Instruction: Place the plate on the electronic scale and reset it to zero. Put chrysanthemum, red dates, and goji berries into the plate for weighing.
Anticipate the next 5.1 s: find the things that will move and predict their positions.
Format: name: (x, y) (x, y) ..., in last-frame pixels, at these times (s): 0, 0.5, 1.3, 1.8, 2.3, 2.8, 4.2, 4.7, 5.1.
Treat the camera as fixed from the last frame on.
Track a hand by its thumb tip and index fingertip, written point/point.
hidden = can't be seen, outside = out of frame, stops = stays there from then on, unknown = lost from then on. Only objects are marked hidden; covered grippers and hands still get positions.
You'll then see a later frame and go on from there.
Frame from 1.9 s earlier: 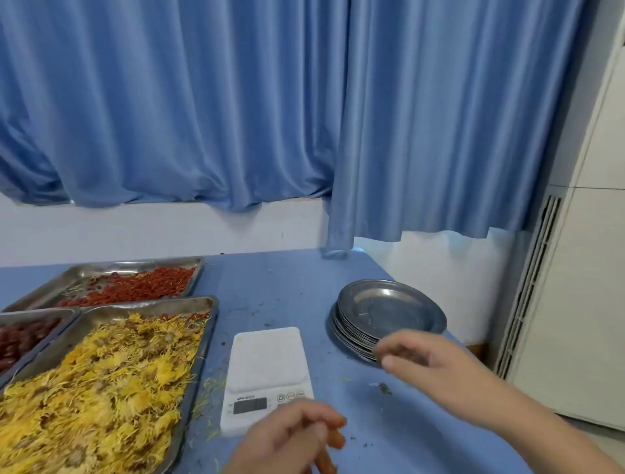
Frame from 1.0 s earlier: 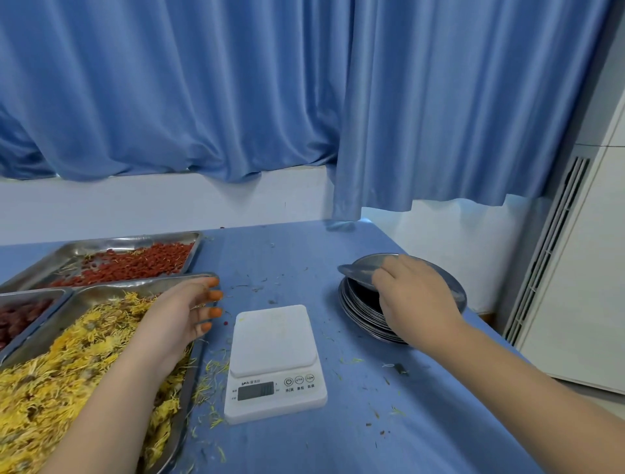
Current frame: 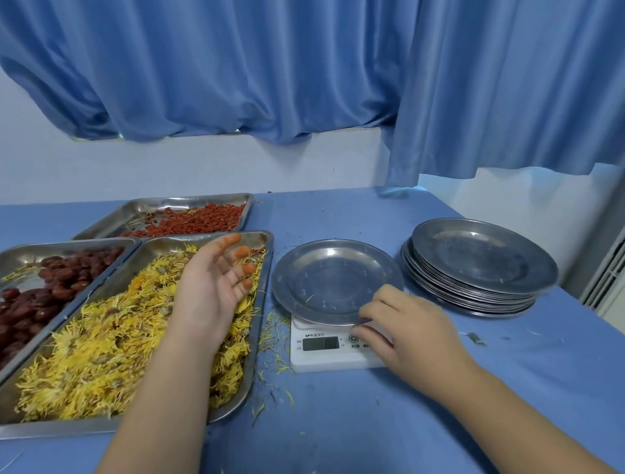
clump of yellow dried chrysanthemum: hidden hidden hidden hidden hidden (197, 307) (325, 281) stops
left hand: (225, 239)/(241, 234) (235, 241)/(251, 235) (248, 246)/(262, 244) (307, 272)/(312, 254) (210, 285)/(220, 280) (202, 325)/(217, 303) (327, 235)/(330, 249) (221, 254)/(234, 256) (43, 286)/(68, 277)
right hand: (355, 331)/(367, 327) (369, 366)/(370, 341) (371, 347)/(377, 353) (356, 309)/(396, 326) (346, 322)/(393, 336) (351, 321)/(398, 335) (368, 301)/(412, 320) (291, 305)/(318, 324) (264, 334)/(262, 337)

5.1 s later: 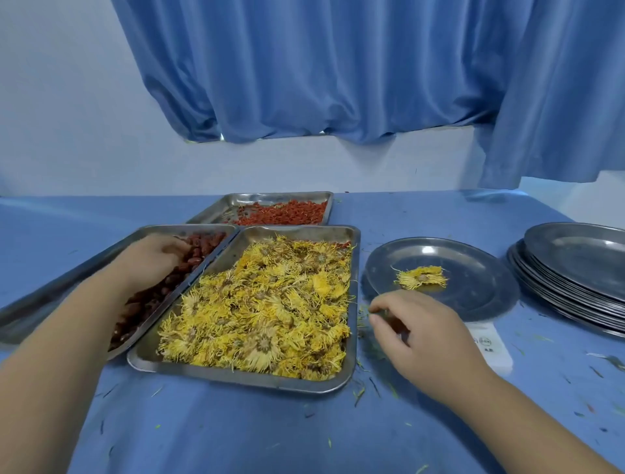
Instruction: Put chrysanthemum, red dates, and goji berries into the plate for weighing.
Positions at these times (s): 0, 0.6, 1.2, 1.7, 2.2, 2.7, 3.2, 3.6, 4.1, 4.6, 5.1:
dried red date: hidden hidden (323, 229) (400, 255) (405, 266) stops
left hand: (175, 256)/(191, 251) (173, 278)/(181, 268) (320, 217)/(330, 218) (405, 257)/(415, 248) (384, 244)/(397, 241) (285, 200)/(292, 200) (295, 211)/(292, 215) (300, 225)/(300, 229) (303, 219)/(311, 224) (297, 201)/(313, 204) (306, 209)/(313, 205)
right hand: (373, 317)/(369, 321) (381, 315)/(379, 324) (455, 258)/(445, 273) (493, 248)/(479, 264) (470, 259)/(468, 285) (408, 198)/(407, 198) (408, 214)/(409, 221) (409, 212)/(412, 222) (405, 208)/(410, 220) (404, 207)/(411, 219) (409, 205)/(415, 219)

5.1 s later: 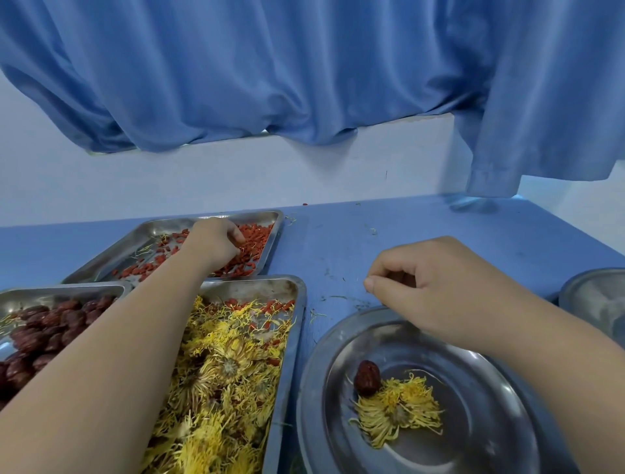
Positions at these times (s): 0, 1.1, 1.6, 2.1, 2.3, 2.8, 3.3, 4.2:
pinch of red goji berries: (237, 241) (385, 315) (368, 309) (364, 326) (366, 329) (375, 325) (373, 313) (356, 233)
left hand: (233, 249)/(242, 243) (407, 334)/(433, 329) (422, 327)/(433, 312) (426, 336)/(441, 320) (413, 320)/(429, 308) (409, 314)/(420, 302) (408, 278)/(433, 317) (418, 323)/(453, 304)
right hand: (365, 275)/(379, 295) (433, 225)/(436, 247) (455, 222)/(457, 244) (454, 228)/(454, 251) (454, 231)/(453, 253) (485, 220)/(492, 247) (576, 453)/outside (585, 473)/outside

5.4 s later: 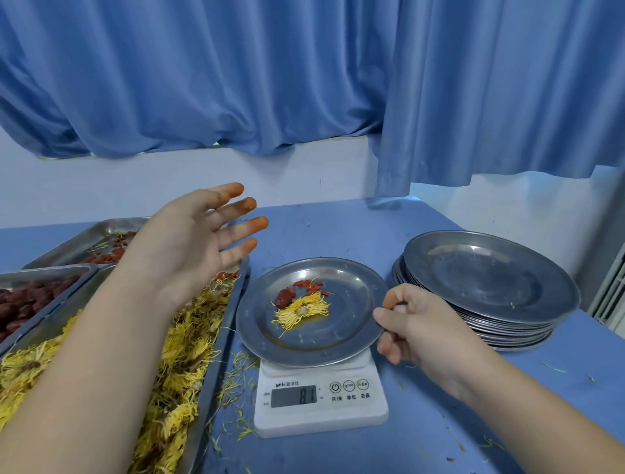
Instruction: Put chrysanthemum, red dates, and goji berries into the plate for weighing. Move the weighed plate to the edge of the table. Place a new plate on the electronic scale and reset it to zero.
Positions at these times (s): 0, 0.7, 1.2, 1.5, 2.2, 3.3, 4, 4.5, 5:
small round steel plate: (313, 311) (279, 242) (275, 230) (268, 222) (255, 207) (265, 212) stops
round steel plate: (490, 276) (490, 276) (490, 276) (490, 276) (490, 276) (490, 276) (486, 275) (346, 280) (319, 312)
left hand: (224, 196)/(243, 190) (123, 177)/(150, 169) (69, 188)/(104, 169) (82, 186)/(105, 166) (149, 193)/(164, 178) (291, 231)/(313, 225) (214, 283)/(227, 277) (170, 288)/(184, 280) (171, 286)/(185, 281)
right hand: (376, 313)/(384, 312) (322, 245)/(331, 247) (294, 236)/(297, 231) (272, 228)/(275, 221) (255, 208)/(255, 207) (454, 292)/(449, 280) (466, 300)/(457, 294) (382, 310)/(366, 309) (365, 338)/(334, 337)

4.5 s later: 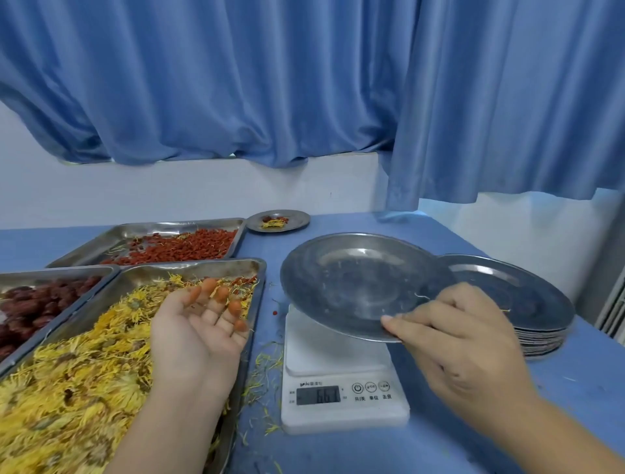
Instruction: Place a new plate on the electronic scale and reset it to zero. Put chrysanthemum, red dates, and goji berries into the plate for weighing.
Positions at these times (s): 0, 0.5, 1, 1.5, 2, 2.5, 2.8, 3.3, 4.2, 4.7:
round steel plate: (369, 285) (343, 313) (337, 311) stops
pair of yellow dried chrysanthemum flowers: hidden hidden hidden hidden hidden hidden hidden hidden (208, 280) (286, 299)
left hand: (204, 286)/(218, 280) (205, 285)/(219, 280) (211, 285)/(227, 282) (217, 287)/(231, 283) (220, 286)/(233, 283) (225, 284)/(240, 282) (257, 284)/(272, 287) (294, 297)/(310, 299) (216, 279)/(227, 270) (294, 272)/(309, 265)
right hand: (406, 313)/(391, 312) (387, 341)/(358, 339) (363, 363)/(374, 362) (383, 428)/(371, 378) (383, 438)/(378, 387) (367, 424)/(384, 391) (377, 383)/(420, 394) (351, 382)/(398, 393) (347, 374)/(401, 390) (351, 369)/(407, 383)

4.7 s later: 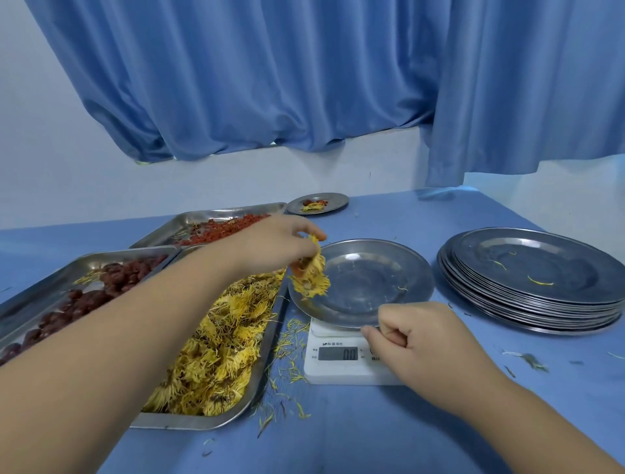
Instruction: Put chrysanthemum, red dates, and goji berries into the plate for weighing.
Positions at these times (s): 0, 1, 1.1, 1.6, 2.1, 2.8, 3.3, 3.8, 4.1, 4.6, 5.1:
pair of yellow dried chrysanthemum flowers: (310, 269) (354, 286) stops
dried red date: hidden hidden hidden hidden hidden hidden hidden (271, 262) (317, 267) (324, 275) (324, 275)
left hand: (316, 244)/(331, 238) (257, 254)/(269, 252) (222, 263)/(231, 261) (110, 274)/(106, 273) (95, 310)/(124, 298) (76, 329)/(102, 322) (108, 286)/(106, 295) (270, 265)/(285, 259) (314, 272)/(332, 266) (289, 240)/(292, 240) (210, 219)/(219, 218)
right hand: (364, 329)/(413, 341) (330, 331)/(383, 353) (304, 317)/(348, 337) (281, 354)/(286, 363) (287, 357)/(291, 367) (295, 356)/(298, 367) (304, 346)/(308, 360) (348, 294)/(348, 307) (375, 272)/(375, 287) (338, 251)/(347, 271) (325, 211)/(335, 227)

